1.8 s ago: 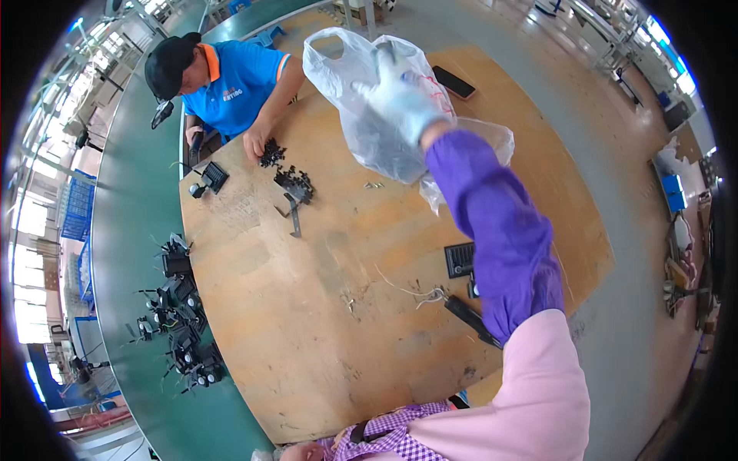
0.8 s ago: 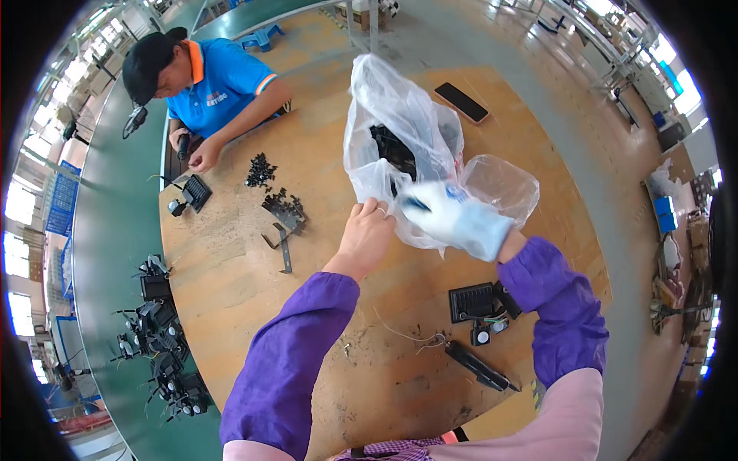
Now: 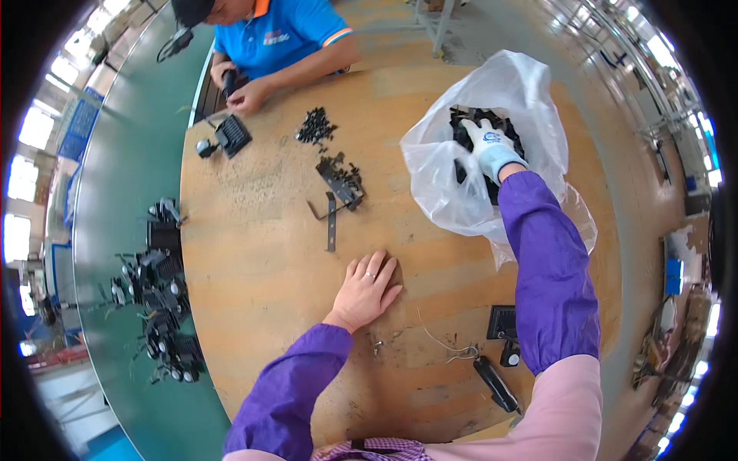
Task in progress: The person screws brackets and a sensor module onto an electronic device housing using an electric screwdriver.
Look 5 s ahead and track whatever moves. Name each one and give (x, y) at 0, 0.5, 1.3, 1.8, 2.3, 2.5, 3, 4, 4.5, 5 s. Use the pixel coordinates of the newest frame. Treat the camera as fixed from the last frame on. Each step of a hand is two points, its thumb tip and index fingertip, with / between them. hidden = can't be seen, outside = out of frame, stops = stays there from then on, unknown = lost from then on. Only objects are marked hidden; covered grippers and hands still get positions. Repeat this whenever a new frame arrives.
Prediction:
bunch of black metal brackets: hidden (494, 125) (537, 206) (484, 293) (434, 261) (436, 257) (445, 231) stops
left hand: (398, 288)/(393, 260) (400, 287)/(396, 260) (394, 284)/(389, 256) (396, 285)/(391, 254) (382, 279)/(387, 251) (384, 278)/(386, 247) (380, 277)/(383, 249) (389, 276)/(391, 261) (392, 277)/(393, 261) (397, 277)/(399, 260)
right hand: (463, 156)/(468, 121) (506, 143)/(506, 121) (560, 216)/(552, 185) (507, 324)/(513, 281) (430, 300)/(416, 279) (434, 285)/(422, 259) (389, 230)/(389, 215) (374, 158)/(377, 153) (365, 156)/(368, 145) (383, 143)/(382, 146)

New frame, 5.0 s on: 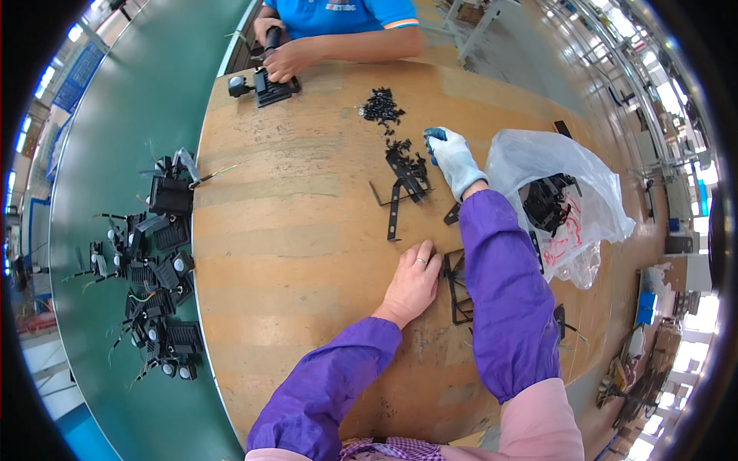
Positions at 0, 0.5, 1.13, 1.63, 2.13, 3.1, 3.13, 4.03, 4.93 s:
handful of small black screws: (406, 157) (406, 157) (406, 157) (406, 157) (395, 153) (405, 156) (404, 155) (469, 297) (416, 350)
left hand: (434, 274)/(439, 257) (433, 278)/(430, 254) (420, 271)/(426, 251) (427, 269)/(431, 252) (429, 270)/(431, 254) (421, 264)/(429, 245) (419, 263)/(427, 244) (406, 349)/(413, 341) (414, 355)/(417, 332)
right hand: (430, 137)/(425, 139) (384, 160)/(390, 148) (432, 160)/(428, 163) (408, 180)/(421, 154) (396, 168)/(399, 135) (405, 156)/(401, 153) (405, 157)/(401, 154) (463, 278)/(461, 273) (422, 307)/(423, 297)

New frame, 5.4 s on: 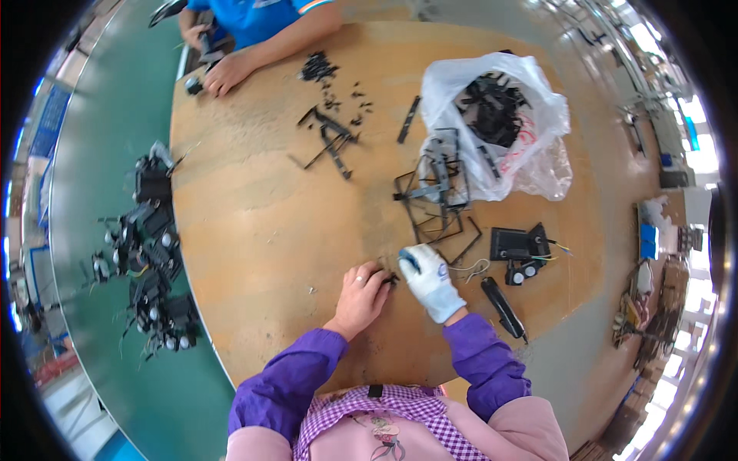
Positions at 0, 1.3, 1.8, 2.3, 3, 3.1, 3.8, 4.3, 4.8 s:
small clear plastic bag: (544, 175) (544, 175) (544, 175) (530, 173) (517, 177) (519, 180) (502, 179) (500, 179) (505, 184)
handful of small black screws: (391, 279) (374, 270) (382, 274) (391, 279) stops
left hand: (386, 288)/(388, 275) (370, 276)/(372, 263) (535, 222)/(551, 204) (503, 198)/(504, 196) (497, 171)/(493, 168) (493, 174)/(488, 171) (489, 170)/(487, 167) (489, 170)/(486, 167) (499, 160)/(502, 157)
right hand: (404, 260)/(406, 252) (384, 261)/(393, 249) (578, 270)/(581, 267) (543, 160)/(558, 149) (554, 169)/(551, 166) (561, 182)/(558, 176) (549, 278)/(549, 273) (523, 298)/(522, 290) (513, 299)/(513, 291)

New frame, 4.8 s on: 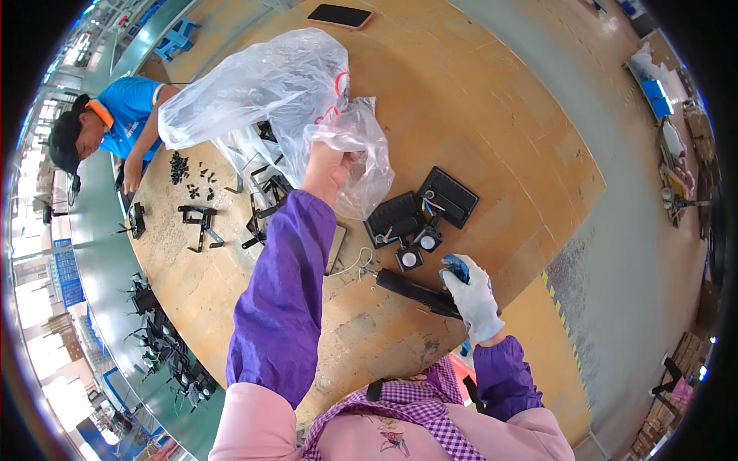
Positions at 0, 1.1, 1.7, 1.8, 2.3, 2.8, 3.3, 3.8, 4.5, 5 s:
black electric screwdriver: (420, 294) (414, 289) (414, 287) (415, 285) (411, 295) (435, 313) (456, 310) (480, 300) (488, 303) (484, 298)
black floodlight housing with sensor: (394, 220) (394, 220) (394, 220) (394, 220) (394, 220) (394, 220) (394, 220) (391, 234) (381, 379) (391, 392)
left hand: (349, 130)/(351, 124) (317, 177)/(328, 173) (334, 357)/(336, 353) (341, 358)/(342, 354) (360, 362)/(358, 356) (358, 358)/(354, 356) (329, 343)/(324, 341) (424, 242)/(403, 228) (424, 353)/(402, 352) (405, 373)/(384, 364)
right hand: (445, 274)/(448, 262) (434, 295)/(444, 271) (434, 303)/(447, 272) (435, 299)/(447, 271) (433, 303)/(445, 292) (449, 297)/(451, 292) (460, 291)/(453, 288) (494, 273)/(471, 279) (504, 273)/(480, 278) (502, 269)/(473, 269)

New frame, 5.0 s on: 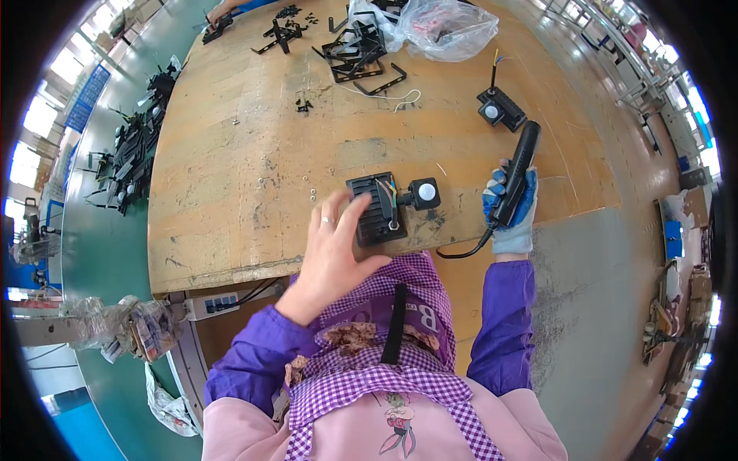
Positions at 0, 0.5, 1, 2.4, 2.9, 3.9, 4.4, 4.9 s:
black electric screwdriver: (517, 175) (503, 180) (500, 177) (473, 189) (477, 268) (438, 314) stops
black floodlight housing with sensor: (377, 209) (404, 189) (390, 197) (390, 197) (390, 197) (381, 208) stops
black U-shaped bracket: (385, 84) (385, 84) (399, 81) (348, 215) (346, 219) hidden hidden hidden
left hand: (382, 257)/(371, 208) (413, 234)/(397, 172) (392, 91)/(386, 87) (355, 239)/(333, 184) (338, 195)/(346, 179) (385, 211)/(371, 174) (301, 104)/(300, 105) (295, 94)/(295, 96)
right hand: (534, 171)/(505, 163) (520, 179)/(488, 171) (521, 184)/(486, 170) (479, 193)/(464, 180) (490, 292)/(462, 260) (434, 340)/(429, 319) (438, 356)/(436, 315) (455, 356)/(428, 316)

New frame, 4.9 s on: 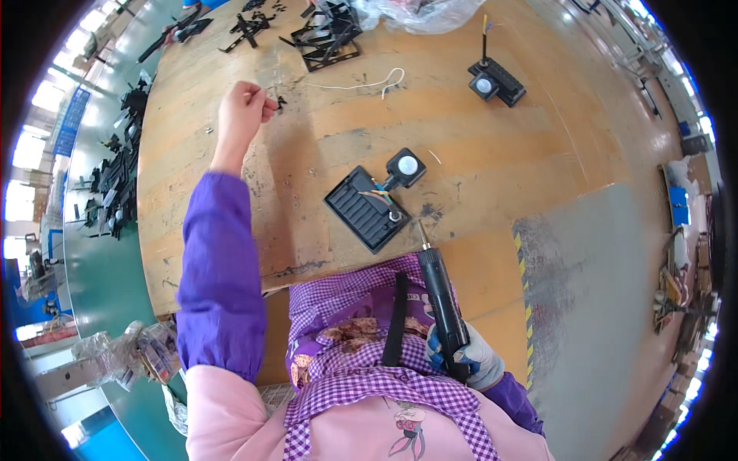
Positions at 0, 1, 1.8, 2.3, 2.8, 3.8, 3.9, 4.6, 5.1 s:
black electric screwdriver: (444, 309) (421, 323) (423, 321) (434, 313) (445, 306) (448, 302) (444, 302) stops
single small black screw: (263, 91) (365, 237) (376, 244) (399, 243) (416, 226) (418, 226) (408, 232) (396, 234) (395, 235)
left hand: (264, 94)/(266, 96) (355, 237)/(372, 234) (370, 242)/(385, 244) (388, 246)/(405, 246) (368, 248)/(373, 232) (305, 178)/(307, 174) (309, 189)/(311, 185) (374, 262)/(377, 255) (372, 261)/(376, 256)
right hand: (459, 357)/(430, 313) (450, 391)/(408, 330) (418, 382)/(429, 322) (426, 368)/(436, 325) (433, 362)/(443, 313) (442, 354)/(449, 310) (441, 355)/(447, 310) stops

